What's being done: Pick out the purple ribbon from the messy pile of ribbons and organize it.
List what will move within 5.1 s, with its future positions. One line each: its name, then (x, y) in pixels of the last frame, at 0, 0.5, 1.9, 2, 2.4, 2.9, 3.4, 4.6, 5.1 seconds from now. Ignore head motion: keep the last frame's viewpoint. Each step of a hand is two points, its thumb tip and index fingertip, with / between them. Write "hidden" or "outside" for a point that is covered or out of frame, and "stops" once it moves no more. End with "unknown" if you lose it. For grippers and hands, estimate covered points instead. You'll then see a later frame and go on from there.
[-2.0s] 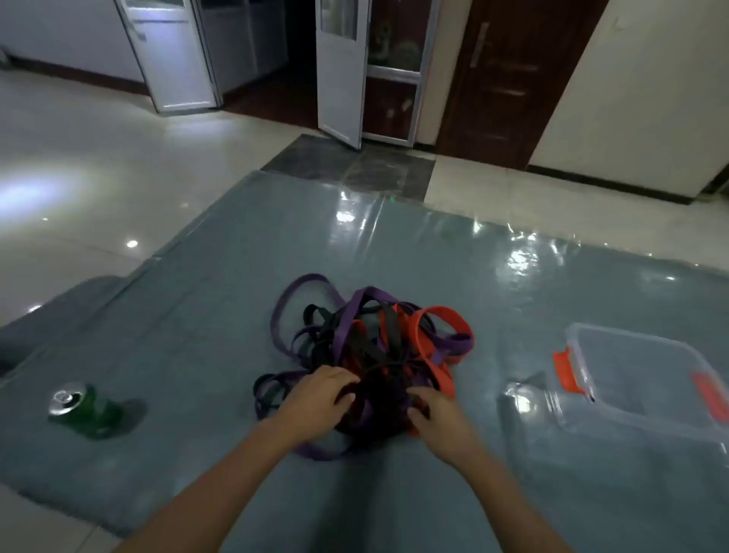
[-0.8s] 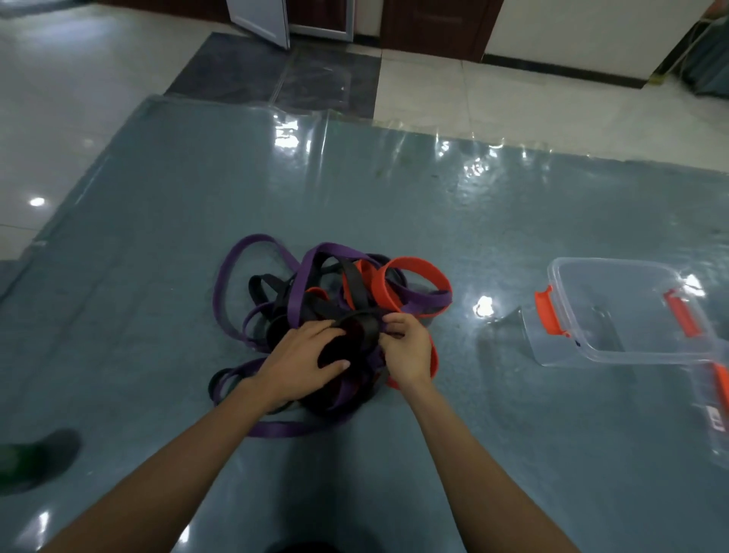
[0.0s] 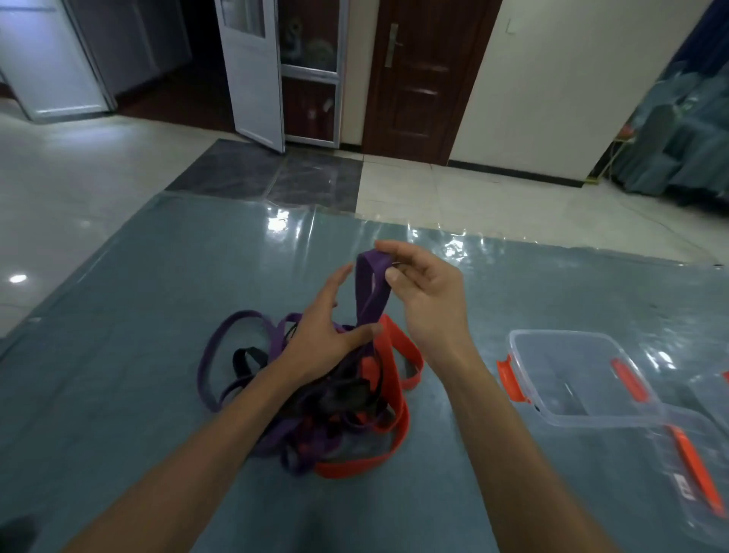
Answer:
purple ribbon: (371, 291) (387, 320) (367, 313) (370, 305) (379, 238) (345, 328) (354, 371) (366, 336) (379, 327)
purple ribbon: (233, 342) (233, 342) (233, 342) (233, 342) (248, 418) (222, 350) stops
black ribbons: (325, 393) (325, 393) (325, 393) (325, 393) (300, 366) (281, 423) stops
left hand: (381, 325)/(357, 267) (365, 365)/(358, 370) (344, 348)/(340, 347) (337, 335)/(335, 334) (333, 219)/(346, 218) (329, 347)/(327, 342) (344, 385)/(331, 385) (340, 310)/(341, 311) (342, 378)/(321, 385)
right hand: (391, 275)/(378, 245) (445, 308)/(439, 282) (389, 307)/(387, 294) (395, 311)/(394, 302) (411, 293)/(410, 277) (347, 379)/(366, 322) (384, 379)/(374, 364) (347, 359)/(371, 308) (396, 331)/(388, 311)

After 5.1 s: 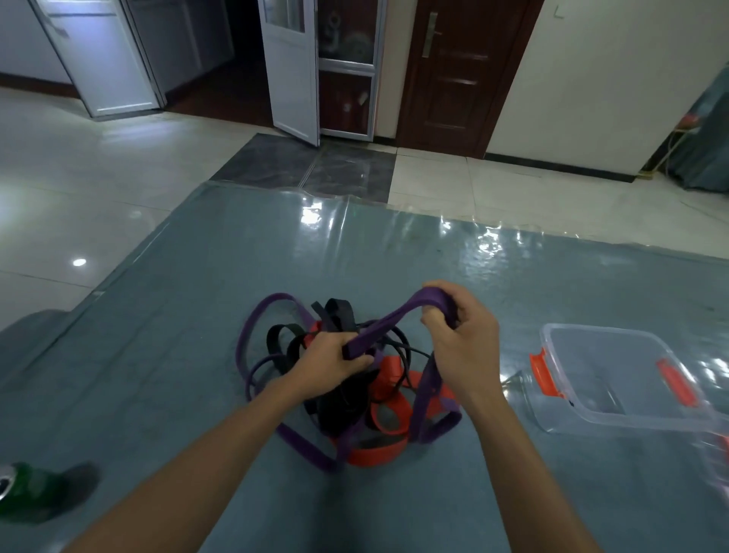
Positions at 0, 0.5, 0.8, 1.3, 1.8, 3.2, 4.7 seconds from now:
purple ribbon: (410, 310) (420, 271) (431, 285) (401, 324) (447, 292) (410, 407) (405, 422)
black ribbons: (330, 371) (324, 337) (325, 351) (329, 358) (329, 358) (329, 358) (367, 354)
left hand: (372, 357)/(353, 362) (385, 226)/(375, 232) (408, 266)/(390, 270) (392, 352)/(380, 351) (355, 263)/(365, 275) (392, 346)/(390, 340) (368, 359)/(377, 355)
right hand: (428, 311)/(421, 290) (422, 318)/(421, 298) (412, 310)/(444, 256) (429, 305)/(427, 283) (469, 324)/(477, 301) (439, 389)/(450, 346) (470, 383)/(461, 358)

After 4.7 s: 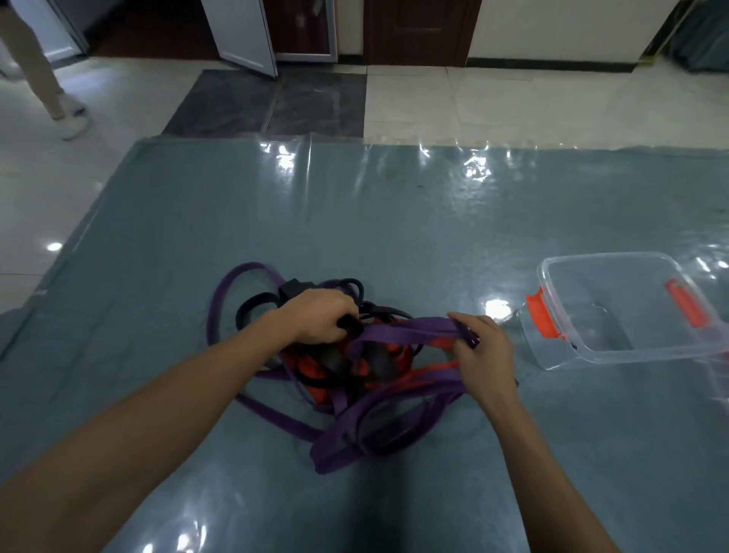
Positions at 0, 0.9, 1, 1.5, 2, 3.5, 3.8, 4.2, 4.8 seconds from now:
purple ribbon: (393, 393) (377, 370) (381, 385) (351, 399) (343, 400) (369, 405) (366, 412) (381, 406) (371, 397)
red-orange ribbons: (370, 365) (306, 325) (298, 335) (281, 355) (275, 359) (282, 344) (307, 369) (307, 382) (277, 306)
black ribbons: (330, 342) (226, 297) (214, 326) (181, 375) (245, 373) (245, 373) (245, 373) (245, 373) (253, 366)
left hand: (347, 329)/(356, 323) (304, 202)/(314, 172) (285, 231)/(291, 210) (211, 355)/(218, 323) (275, 370)/(268, 338) (235, 323)/(223, 304) (272, 366)/(286, 297) (331, 389)/(326, 330) (332, 253)/(308, 222)
right hand: (462, 343)/(449, 316) (419, 333)/(411, 318) (407, 347)/(401, 325) (345, 358)/(348, 335) (329, 345)/(328, 328) (382, 358)/(389, 356) (375, 377)/(377, 352) (397, 385)/(389, 352) (388, 343)/(401, 310)

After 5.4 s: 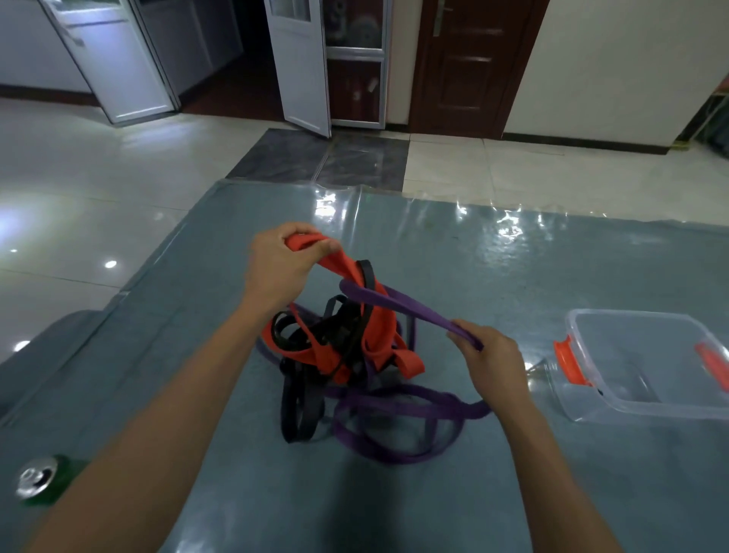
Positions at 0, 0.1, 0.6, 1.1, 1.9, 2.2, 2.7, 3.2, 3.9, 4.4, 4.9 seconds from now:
purple ribbon: (404, 399) (403, 403) (390, 414) (393, 414) (396, 411) (399, 416) (401, 410) (402, 410) (402, 394) (402, 402) (399, 418)
red-orange ribbons: (347, 314) (346, 307) (342, 302) (315, 338) (298, 399) (294, 395) (288, 401) (306, 390) (332, 285) (319, 346) (301, 415)
black ribbons: (319, 353) (308, 365) (299, 372) (306, 323) stops
left hand: (339, 241)/(326, 239) (341, 238)/(331, 239) (358, 235)/(347, 232) (281, 294)/(278, 293) (349, 391)/(363, 328) (376, 383)/(386, 371) (350, 403)/(380, 367) (368, 321)/(385, 307) (350, 151)/(369, 141) (300, 253)/(317, 238) (271, 374)/(291, 337)
right hand: (452, 337)/(453, 324) (433, 351)/(435, 330) (383, 366)/(397, 337) (421, 362)/(426, 351) (413, 381)/(411, 348) (422, 373)/(419, 341) (425, 367)/(409, 336) (400, 369)/(393, 310) (402, 302)/(402, 274) (420, 321)/(414, 310) (398, 379)/(391, 361)

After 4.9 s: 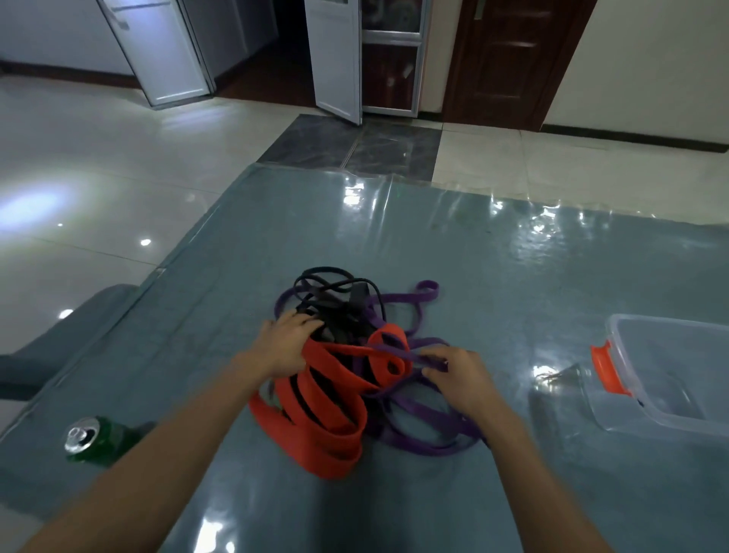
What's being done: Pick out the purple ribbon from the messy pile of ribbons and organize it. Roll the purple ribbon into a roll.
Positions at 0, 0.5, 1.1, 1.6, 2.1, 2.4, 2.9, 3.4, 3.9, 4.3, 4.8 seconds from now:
purple ribbon: (424, 410) (423, 408) (435, 411) (441, 406) (429, 399) (429, 403) (430, 417) (472, 433) (471, 474) (571, 499) (665, 506)
red-orange ribbons: (325, 399) (322, 409) (326, 413) (325, 403) (290, 409) stops
left hand: (298, 357)/(319, 322) (352, 368)/(358, 354) (362, 380)/(378, 374) (290, 339)/(318, 331) (343, 393)/(374, 361) (382, 410)/(399, 396) (417, 448)/(434, 414) (463, 482)/(481, 429) (433, 496)/(457, 475) (545, 526)/(574, 517) outside/(703, 520)
right hand: (425, 372)/(418, 354) (435, 355)/(428, 343) (409, 339)/(400, 331) (451, 340)/(445, 334) (462, 440)/(469, 394) (452, 450)/(472, 390) (471, 447)/(463, 426) (549, 494)/(539, 471) outside/(531, 531) outside outside

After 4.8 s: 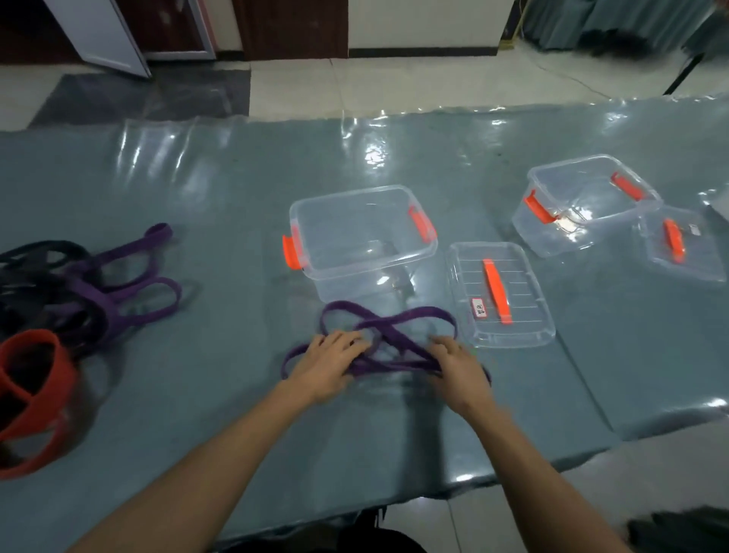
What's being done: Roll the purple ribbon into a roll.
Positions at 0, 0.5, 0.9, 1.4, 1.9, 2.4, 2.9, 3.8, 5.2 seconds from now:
purple ribbon: (387, 342) (378, 352) (393, 315) stops
purple ribbon: (120, 285) (120, 285) (120, 285) (120, 285) (119, 285) (83, 244) outside (79, 142) outside
black ribbons: (40, 291) (40, 291) (40, 291) (40, 291) (40, 291) (15, 278) outside outside outside
left hand: (351, 372)/(368, 340) (338, 365)/(350, 342) (223, 374)/(229, 346) (54, 346)/(62, 321) (65, 329)/(73, 307) (3, 273)/(5, 261) outside outside outside
right hand: (427, 375)/(427, 346) (391, 347)/(392, 322) (288, 344)/(279, 327) (111, 324)/(110, 298) (116, 317)/(128, 310) (61, 228)/(53, 222) outside (46, 103)/(22, 66) outside

